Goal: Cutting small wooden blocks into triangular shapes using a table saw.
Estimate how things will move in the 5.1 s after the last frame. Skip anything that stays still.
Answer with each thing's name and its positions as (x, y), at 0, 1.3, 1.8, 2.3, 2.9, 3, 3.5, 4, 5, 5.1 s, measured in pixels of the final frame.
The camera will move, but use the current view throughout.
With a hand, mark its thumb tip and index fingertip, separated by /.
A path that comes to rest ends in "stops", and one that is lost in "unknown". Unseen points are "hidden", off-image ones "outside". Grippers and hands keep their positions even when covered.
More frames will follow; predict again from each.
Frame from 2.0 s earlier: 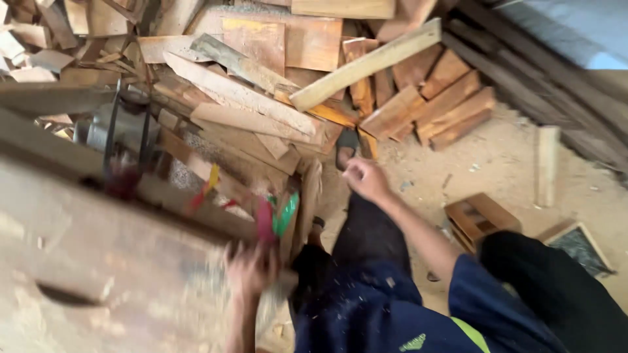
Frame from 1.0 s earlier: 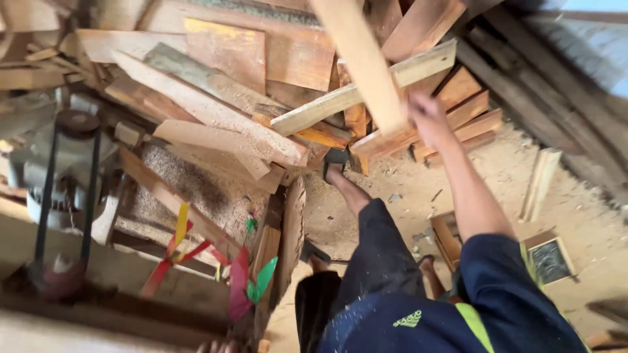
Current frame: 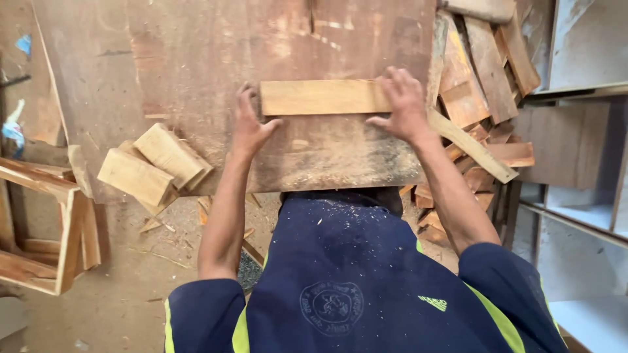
pale yellow plank: (326, 97) (340, 21) (369, 84) (325, 70) (330, 42) (327, 41) (324, 30) (229, 60) hidden hidden
pale cut wooden block: hidden hidden (230, 146) (250, 156) (250, 156) (250, 156) (250, 156) (250, 156) (219, 164) (226, 160)
left hand: (281, 119)/(256, 89) (283, 45)/(276, 4) (231, 152)/(216, 114) (290, 94)/(283, 68) (289, 65)/(285, 41) (289, 64)/(284, 42) (291, 56)/(284, 20) (220, 100)/(207, 81) (254, 178)/(275, 145) (258, 181)/(288, 159)
right hand: (373, 114)/(385, 75) (368, 52)/(375, 9) (367, 103)/(368, 68) (357, 92)/(359, 49) (366, 69)/(368, 33) (366, 66)/(368, 31) (361, 56)/(365, 18) (395, 111)/(400, 91) (441, 177)/(445, 172) (440, 181)/(445, 174)

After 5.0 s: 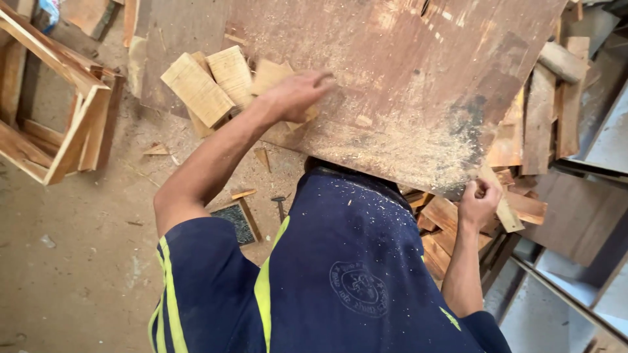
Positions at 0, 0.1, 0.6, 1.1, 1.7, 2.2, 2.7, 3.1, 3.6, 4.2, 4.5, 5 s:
pale cut wooden block: (275, 82) (286, 80) (312, 73) (396, 57) stops
wide orange board: hidden hidden hidden outside outside outside outside outside outside (619, 167) hidden hidden
long orange plank: hidden hidden hidden (443, 194) (443, 194) (443, 194) (443, 194) (443, 194) (443, 194) (443, 194) (443, 194) (446, 236)
left hand: (301, 113)/(336, 87) (303, 118)/(345, 105) (296, 145)/(322, 117) (472, 200)/(489, 188) (500, 183)/(501, 178) unknown
right hand: (475, 180)/(479, 177) (472, 184)/(478, 180) (466, 201)/(475, 197) (452, 236)/(459, 235) (498, 206)/(497, 214) unknown

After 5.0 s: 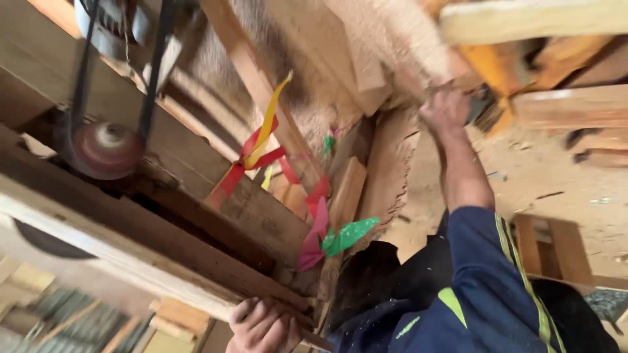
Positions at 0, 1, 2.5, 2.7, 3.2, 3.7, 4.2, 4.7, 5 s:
long orange plank: (476, 61) (295, 165) (170, 165) (162, 166) (130, 154) (121, 113) (202, 187) (162, 154) (149, 151)
reddish-orange cut block: hidden hidden hidden hidden hidden (94, 277) (196, 332) stops
left hand: (289, 308)/(283, 313) (252, 298)/(242, 278) (160, 271)/(133, 278) (156, 274)/(125, 282) (150, 279)/(108, 282) (118, 261)/(98, 264) (195, 296)/(167, 295) (155, 255)/(133, 264) (142, 251)/(119, 262)
right hand: (427, 101)/(438, 94) (281, 303)/(284, 299) (172, 258)/(124, 259) (168, 258)/(119, 255) (146, 228)/(90, 225) (133, 222)/(77, 214) (194, 276)/(145, 279) (165, 225)/(110, 220) (148, 227)/(96, 222)

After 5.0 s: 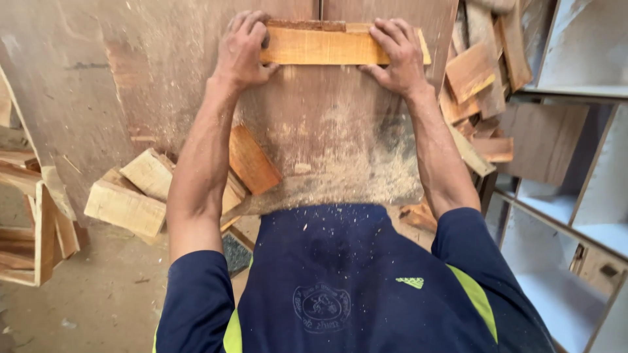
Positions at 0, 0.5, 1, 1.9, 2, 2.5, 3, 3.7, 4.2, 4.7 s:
long orange plank: (339, 44) (360, 26) (342, 110) (302, 48) (302, 46) (214, 35) (242, 195) (334, 150) (316, 112) (317, 86)
orange cut block: hidden (294, 18) (241, 158) (245, 186) stops
left hand: (275, 63)/(263, 42) (274, 47)/(261, 20) (235, 187)/(227, 162) (264, 70)/(257, 41) (263, 68)/(259, 34) (210, 66)/(195, 48) (204, 214)/(247, 199) (326, 222)/(320, 204) (240, 187)/(227, 176) (240, 182)/(226, 174)
right hand: (360, 69)/(374, 29) (365, 55)/(381, 15) (342, 130)/(350, 97) (340, 70)/(341, 49) (339, 70)/(341, 45) (353, 98)/(350, 80) (424, 96)/(432, 89) (334, 174)/(357, 136) (333, 135)/(324, 106) (330, 110)/(327, 80)

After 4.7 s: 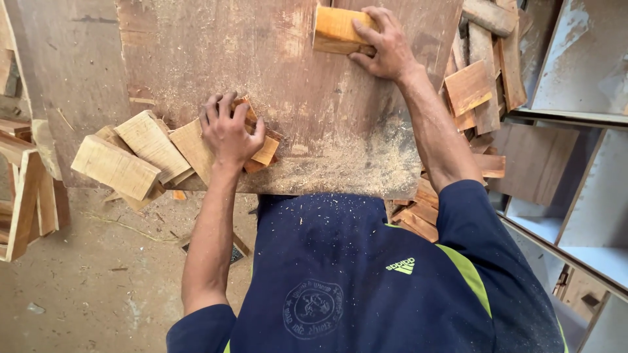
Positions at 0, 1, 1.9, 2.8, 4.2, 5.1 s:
long orange plank: (343, 30) outside (363, 142) (360, 141) (374, 256) (374, 256)
left hand: (257, 119)/(244, 107) (249, 104)/(238, 95) (302, 24)/outside (276, 16)/outside (372, 156)/(369, 156) (382, 140)/(377, 138)
right hand: (353, 59)/(354, 23) (356, 20)/outside (360, 168)/(377, 145) (370, 171)/(390, 154) (361, 212)/(358, 212) (407, 148)/(413, 151)

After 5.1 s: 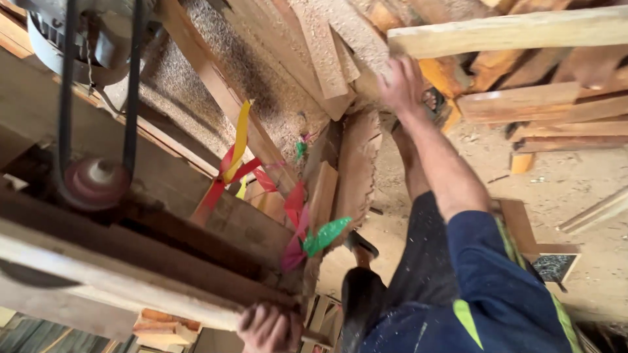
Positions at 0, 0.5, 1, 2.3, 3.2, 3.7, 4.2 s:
long pale plank with rough end: hidden hidden outside (235, 281) (156, 281) (141, 290) (192, 326)
right hand: (377, 73)/(389, 57) outside outside (267, 293)/(262, 272) (194, 271)/(147, 273) (179, 283)/(135, 279) (205, 312)/(174, 320)

